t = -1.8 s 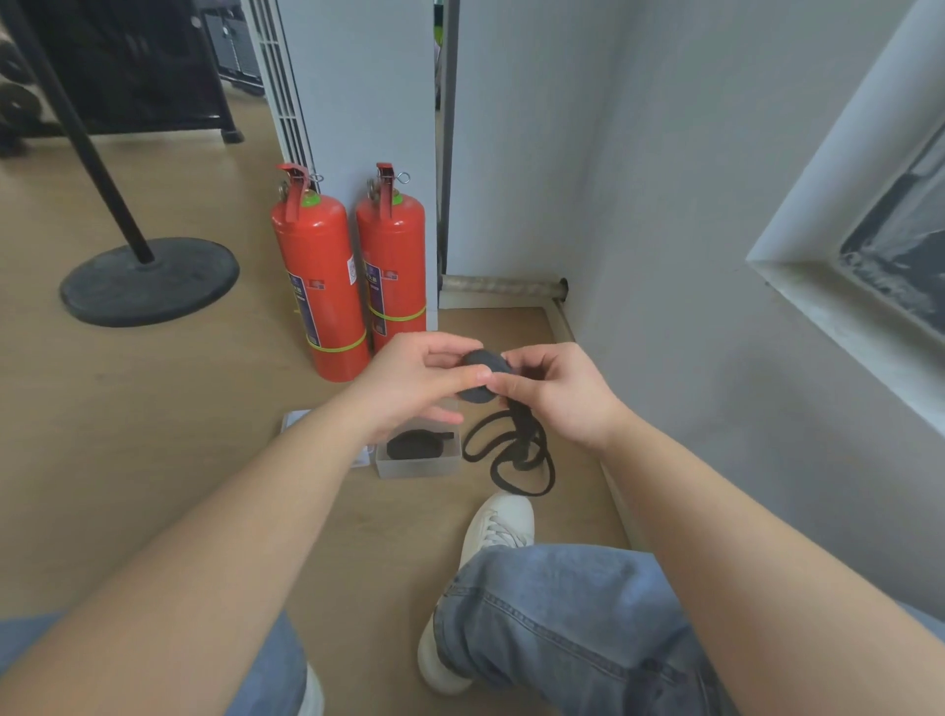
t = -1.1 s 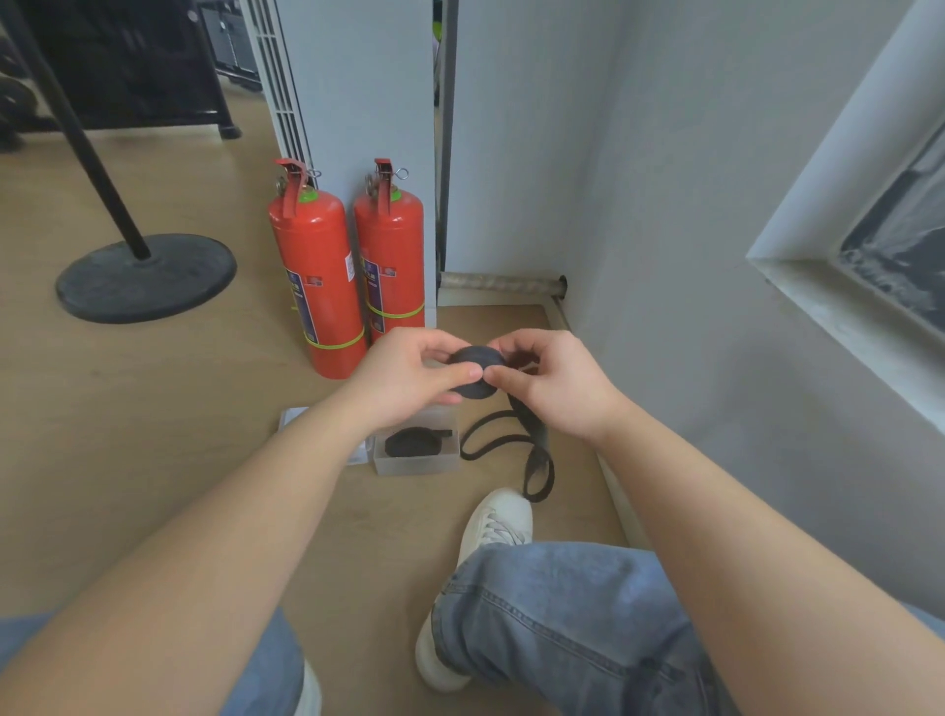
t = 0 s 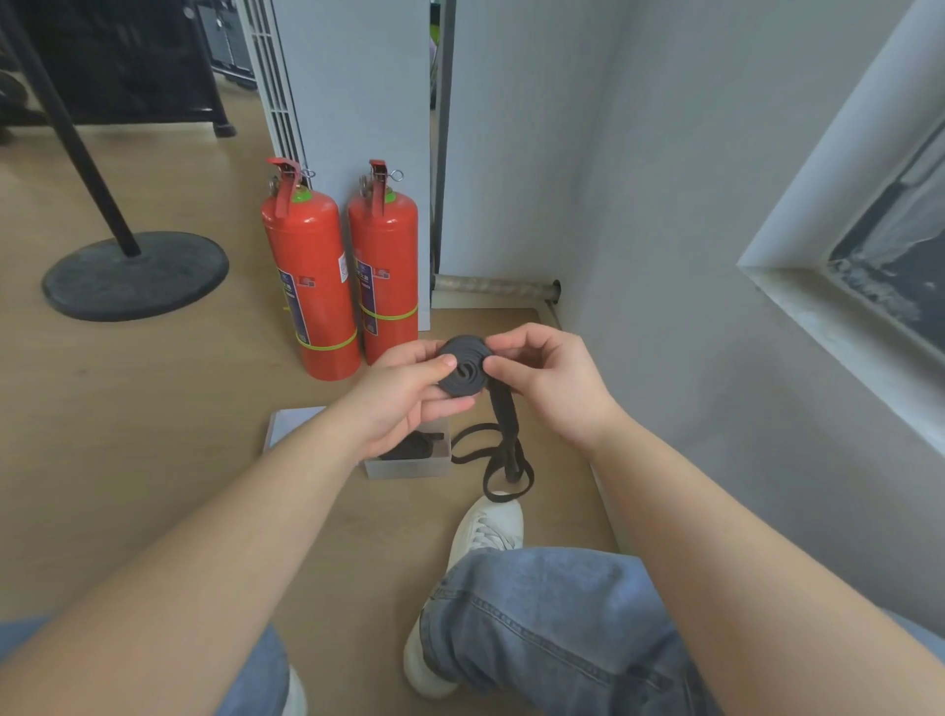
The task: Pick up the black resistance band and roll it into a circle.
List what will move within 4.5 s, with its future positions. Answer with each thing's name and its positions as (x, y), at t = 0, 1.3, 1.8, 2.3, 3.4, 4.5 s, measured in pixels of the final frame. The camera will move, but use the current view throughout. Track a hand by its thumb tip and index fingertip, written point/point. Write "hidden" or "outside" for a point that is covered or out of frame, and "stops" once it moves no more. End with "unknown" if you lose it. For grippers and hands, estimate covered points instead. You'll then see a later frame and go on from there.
black resistance band: (467, 368) (461, 389) (469, 360) (461, 357) (463, 374) (452, 356)
left hand: (452, 360)/(468, 353) (463, 383)/(475, 367) (453, 347)/(460, 336) (460, 341)/(469, 338) (467, 360)/(475, 336) (449, 335)/(449, 312)
right hand: (488, 361)/(487, 349) (464, 397)/(461, 381) (490, 355)/(494, 333) (491, 342)/(487, 327) (478, 362)/(482, 351) (504, 394)/(496, 393)

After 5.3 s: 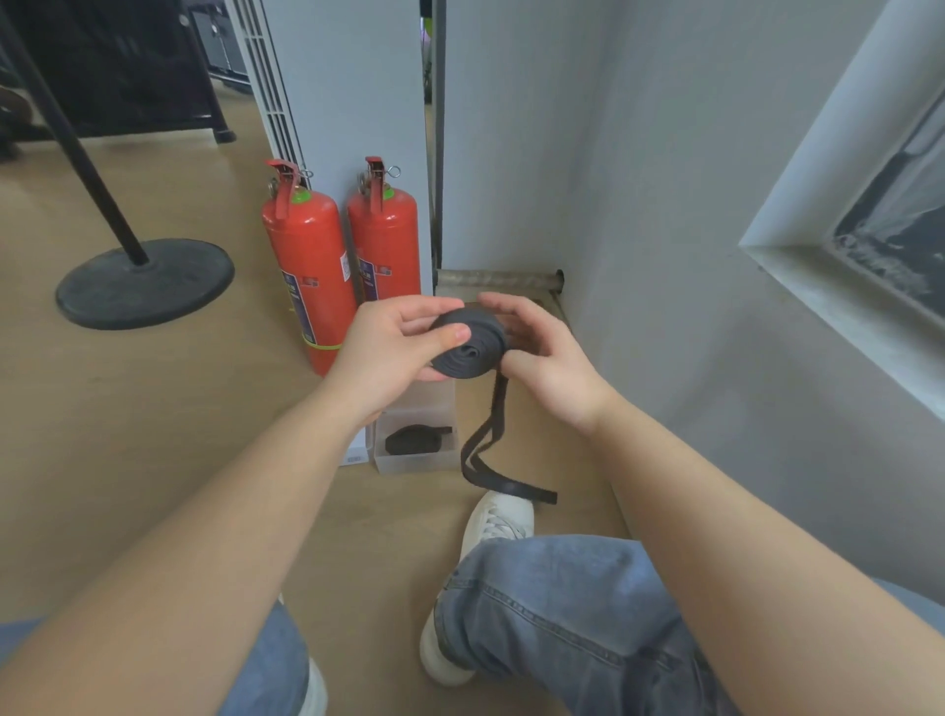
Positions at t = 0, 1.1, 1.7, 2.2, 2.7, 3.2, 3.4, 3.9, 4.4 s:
black resistance band: (470, 345) (464, 357) (468, 359) (471, 367) (469, 378) (465, 385) (469, 387) (460, 390) (457, 355)
left hand: (462, 331)/(463, 302) (452, 342)/(456, 332) (455, 335)/(463, 332) (455, 344)/(460, 340) (461, 362)/(459, 356) (464, 375)/(468, 358) (457, 377)/(462, 363) (463, 387)/(462, 371) (455, 353)/(448, 334)
right hand: (499, 361)/(477, 304) (482, 346)/(484, 313) (493, 342)/(493, 320) (490, 361)/(488, 331) (491, 368)/(481, 343) (478, 380)/(471, 357) (499, 390)/(480, 362) (482, 386)/(467, 365) (474, 347)/(459, 332)

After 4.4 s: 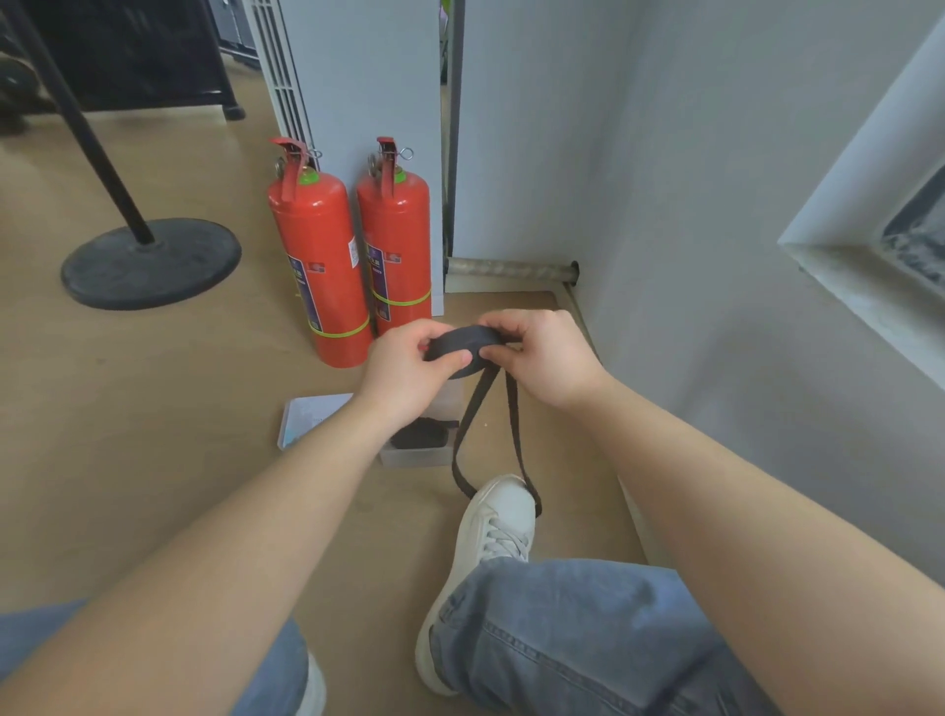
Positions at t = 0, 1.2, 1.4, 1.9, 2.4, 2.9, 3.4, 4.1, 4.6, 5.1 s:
black resistance band: (468, 353) (436, 348) (442, 357) (442, 359) (437, 362) (439, 370) (432, 393) (441, 381) (449, 380) (444, 362)
left hand: (466, 351)/(459, 330) (429, 337)/(433, 319) (432, 347)/(435, 332) (428, 348)/(432, 339) (433, 358)/(427, 342) (436, 361)/(431, 348) (451, 378)/(457, 353) (443, 344)/(445, 342) (440, 342)/(447, 343) (421, 325)/(430, 335)
right hand: (486, 345)/(471, 329) (467, 344)/(451, 321) (470, 348)/(459, 337) (470, 355)/(459, 339) (464, 363)/(452, 344) (466, 361)/(453, 343) (454, 392)/(446, 378) (462, 354)/(455, 335) (465, 348)/(471, 343) (466, 331)/(476, 334)

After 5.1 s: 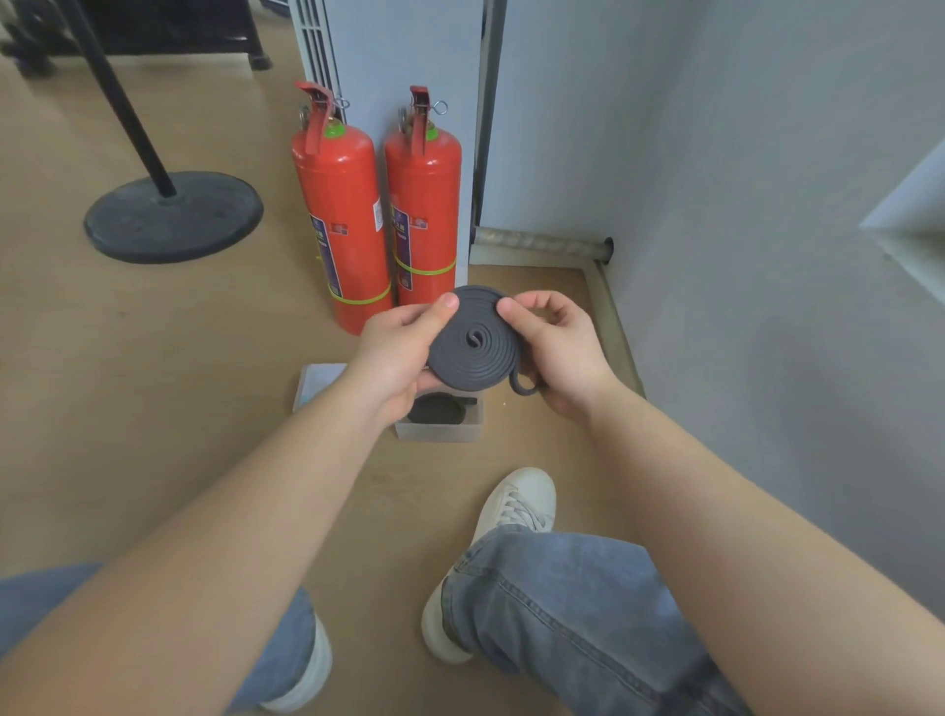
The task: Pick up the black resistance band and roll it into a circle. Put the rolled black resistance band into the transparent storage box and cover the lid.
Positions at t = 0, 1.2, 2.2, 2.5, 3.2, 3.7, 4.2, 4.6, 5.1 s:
black resistance band: (474, 338) (469, 364) (427, 331) (447, 339) (418, 342) (428, 382) (432, 384) stops
left hand: (452, 296)/(460, 307) (454, 305)/(463, 319) (386, 280)/(403, 300) (411, 299)/(424, 309) (397, 331)/(404, 337) (431, 419)/(429, 401) (427, 411)/(418, 392) (425, 414)/(418, 404) (428, 413)/(421, 403)
right hand: (501, 305)/(511, 310) (492, 324)/(482, 318) (468, 329)/(465, 325) (482, 341)/(489, 331) (444, 358)/(452, 360) (459, 401)/(462, 397) (454, 405)/(451, 403) (453, 416)/(454, 412) (455, 414)/(462, 410)

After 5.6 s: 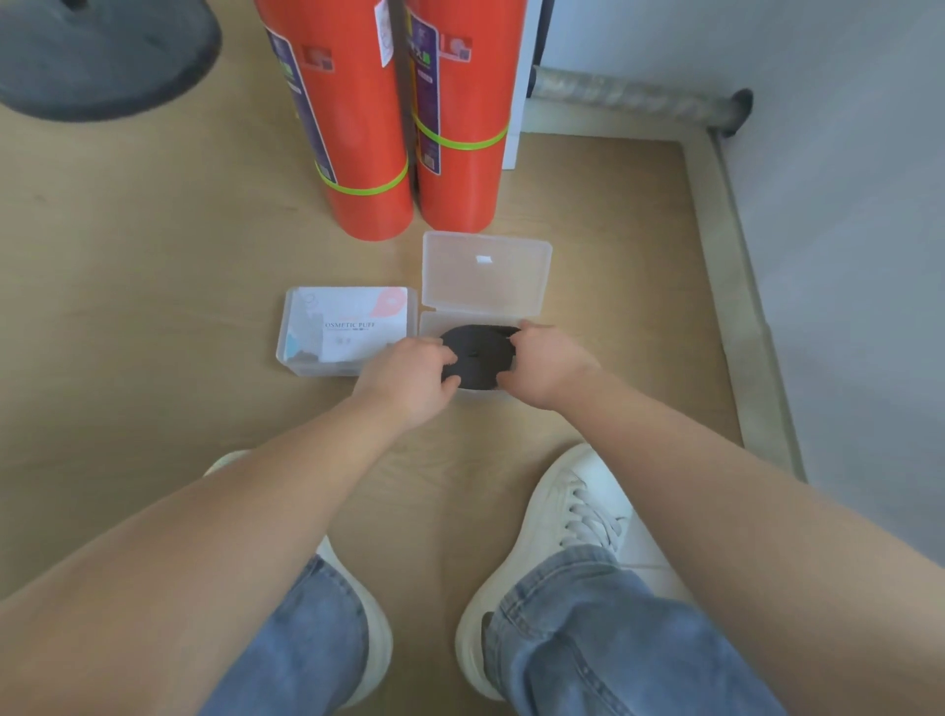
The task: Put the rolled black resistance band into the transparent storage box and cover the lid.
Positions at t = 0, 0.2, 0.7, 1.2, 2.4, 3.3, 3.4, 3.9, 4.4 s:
transparent storage box with hinged lid: (481, 312) (481, 312) (480, 334) (482, 362) stops
left hand: (454, 369)/(452, 353) (441, 323)/(441, 293) (406, 308)/(411, 263) (427, 398)/(430, 376) (465, 398)/(455, 385) (455, 407)/(449, 397) (450, 414)/(447, 400) (442, 437)/(441, 409) (443, 432)/(445, 406)
right hand: (504, 372)/(517, 370) (539, 313)/(530, 296) (574, 267)/(543, 301) (523, 379)/(529, 349) (505, 399)/(509, 383) (519, 416)/(506, 391) (515, 429)/(507, 408) (544, 437)/(522, 402) (531, 423)/(513, 392)

